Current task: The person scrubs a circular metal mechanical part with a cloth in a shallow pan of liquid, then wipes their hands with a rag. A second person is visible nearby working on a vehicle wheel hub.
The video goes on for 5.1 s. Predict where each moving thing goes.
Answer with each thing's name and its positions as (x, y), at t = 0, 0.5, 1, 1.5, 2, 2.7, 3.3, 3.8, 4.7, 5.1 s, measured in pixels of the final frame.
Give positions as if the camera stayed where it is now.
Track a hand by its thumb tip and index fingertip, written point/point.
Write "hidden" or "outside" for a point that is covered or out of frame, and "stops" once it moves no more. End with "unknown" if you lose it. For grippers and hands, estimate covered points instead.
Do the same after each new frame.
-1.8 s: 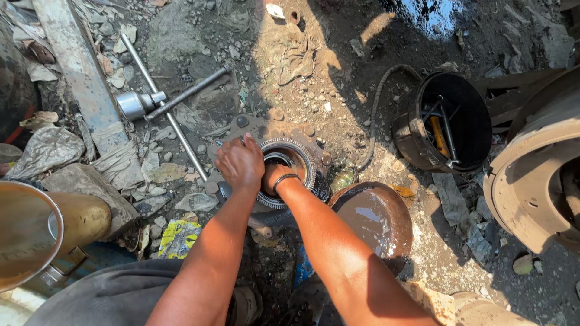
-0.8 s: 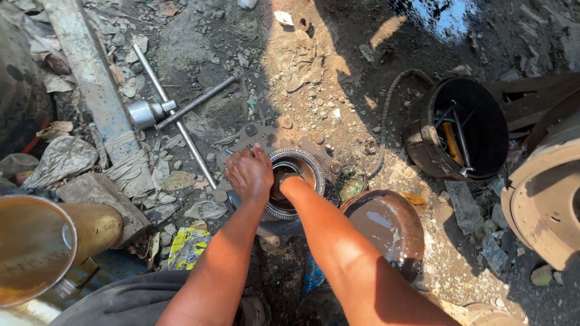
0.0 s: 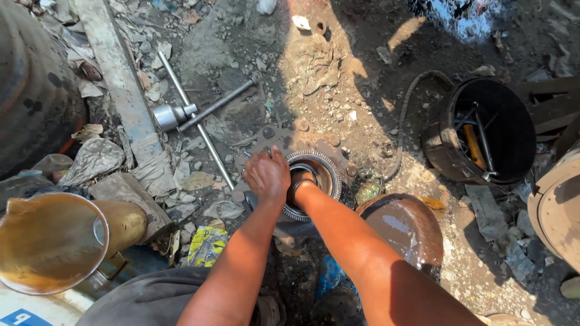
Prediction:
left hand: (274, 149)/(268, 160) (274, 151)/(267, 160) (274, 151)/(267, 162) (274, 152)/(266, 163) (272, 152)/(264, 161) (275, 153)/(267, 163) (265, 147)/(261, 161) (263, 143)/(258, 155) stops
right hand: (283, 186)/(280, 191) (290, 183)/(290, 185) (285, 188)/(283, 192) (286, 184)/(283, 187) (285, 183)/(284, 185) (288, 187)/(285, 190) (351, 170)/(342, 163) (337, 172)/(340, 161) (340, 183)/(343, 177) (317, 214)/(323, 214)

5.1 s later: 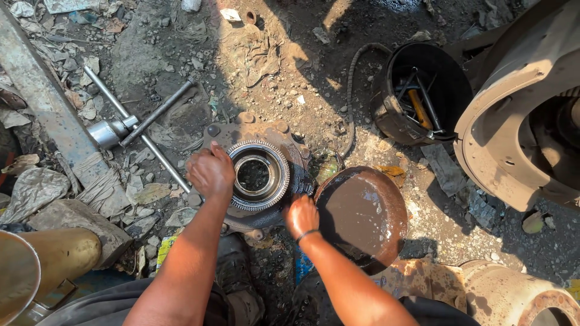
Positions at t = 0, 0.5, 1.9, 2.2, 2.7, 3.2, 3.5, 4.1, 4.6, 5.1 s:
red cleaning cloth: hidden hidden (339, 228) (366, 229) (407, 231) (413, 241) (404, 229) (412, 227) hidden hidden
shallow round metal pan: (358, 219) (358, 219) (358, 219) (358, 219) (358, 219) (358, 219) (358, 219) (358, 219) (363, 228) (342, 217)
left hand: (216, 145)/(213, 159) (217, 144)/(215, 159) (195, 141)/(187, 155) (243, 124)/(229, 127) (228, 90)/(188, 86) (363, 78)/(325, 71) (441, 165)/(412, 154) (395, 218)/(375, 194) (385, 228)/(376, 213) (337, 274)/(334, 269)
right hand: (291, 203)/(297, 202) (304, 195)/(309, 191) (351, 223)/(350, 223) (379, 226)/(374, 225) (423, 230)/(420, 227) (425, 234)/(422, 233) (417, 225)/(415, 219) (433, 215)/(422, 212) (369, 231)/(373, 223) (351, 244)/(353, 243)

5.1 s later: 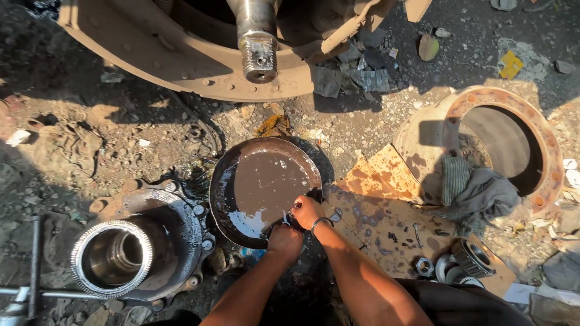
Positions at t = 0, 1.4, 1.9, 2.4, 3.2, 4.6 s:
shallow round metal pan: (266, 192) (289, 216) stops
left hand: (293, 243)/(292, 239) (271, 222)/(273, 227) (272, 214)/(273, 225) (270, 208)/(279, 214) (280, 183)/(294, 184) (237, 191)/(272, 188)
right hand: (292, 207)/(296, 203) (289, 224)/(287, 206) (288, 225)/(282, 207) (277, 214)/(279, 209) (281, 202)/(279, 186) (275, 230)/(265, 209)

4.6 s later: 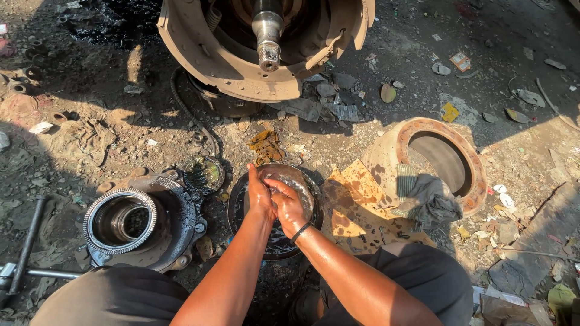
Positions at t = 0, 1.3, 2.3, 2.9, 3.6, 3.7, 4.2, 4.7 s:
circular metal seal ring: (205, 175) (205, 175) (205, 175) (205, 175) (205, 175) (205, 175) (205, 175) (214, 160)
greasy roller bearing: (205, 174) (205, 174) (205, 174) (205, 174) (205, 174) (205, 174) (205, 174) (217, 163)
left hand: (249, 166)/(273, 169) (269, 165)/(287, 174) (281, 169)/(278, 178) (286, 171)/(282, 171) (195, 171)/(194, 173) (193, 170)/(193, 171) (192, 168)/(191, 171) (207, 151)/(208, 148)
right hand: (274, 197)/(267, 183) (282, 179)/(275, 179) (285, 167)/(280, 176) (293, 167)/(288, 169) (290, 199)/(297, 189) (291, 194)/(299, 185) (299, 205)/(301, 198) (293, 195)/(297, 184)

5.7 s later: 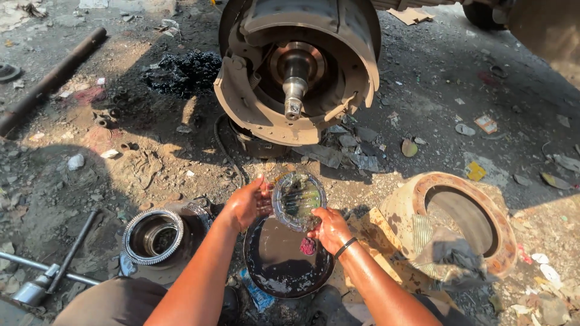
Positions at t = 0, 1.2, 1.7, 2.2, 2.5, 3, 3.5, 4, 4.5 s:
circular metal seal ring: (299, 201) (298, 229) (291, 226) (279, 210) (279, 209) (287, 223) (295, 225) (287, 211) (285, 222)
greasy roller bearing: (300, 200) hidden hidden hidden (282, 209) (290, 226) hidden hidden hidden
left hand: (265, 178)/(271, 192) (300, 222)/(300, 209) (295, 216)/(283, 206) (272, 195)/(280, 207) (271, 192)/(282, 202) (287, 202)/(292, 215) (295, 204)/(303, 220) (285, 191)/(293, 202) (279, 199)/(292, 217)
right hand: (314, 211)/(313, 212) (315, 207)/(306, 216) (299, 212)/(298, 222) (277, 237)/(286, 227) (291, 210)/(290, 218) (307, 204)/(303, 203) (305, 213)/(302, 205) (302, 221)/(302, 223) (287, 225)/(282, 214)

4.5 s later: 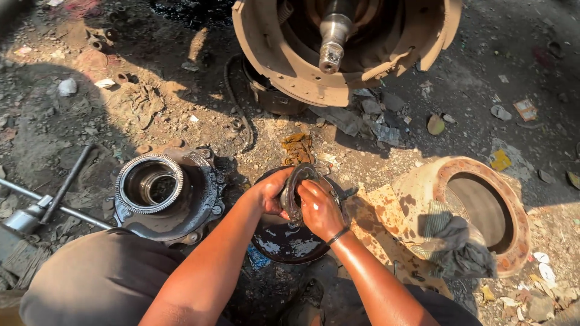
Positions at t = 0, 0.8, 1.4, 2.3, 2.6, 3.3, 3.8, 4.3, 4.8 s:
circular metal seal ring: (300, 194) (304, 203) (301, 203) (298, 188) (296, 187) (274, 167) (270, 176) (271, 184) (269, 183)
greasy roller bearing: hidden (306, 211) (303, 205) (299, 197) (300, 192) (317, 173) (310, 189) (296, 193) (302, 186)
left hand: (297, 167)/(308, 189) (303, 181)/(313, 195) (303, 176)/(311, 195) (294, 168)/(301, 176) (295, 163)/(300, 175) (262, 149)/(273, 158) (260, 159)/(272, 171) (263, 168)/(271, 180) (259, 165)/(268, 175)
right hand: (303, 199)/(299, 186) (316, 184)/(312, 192) (302, 214)/(297, 210) (301, 180)/(294, 187) (302, 171)/(294, 177) (330, 162)/(318, 158) (321, 187)/(312, 187) (312, 185)/(310, 183) (296, 197)/(298, 195)

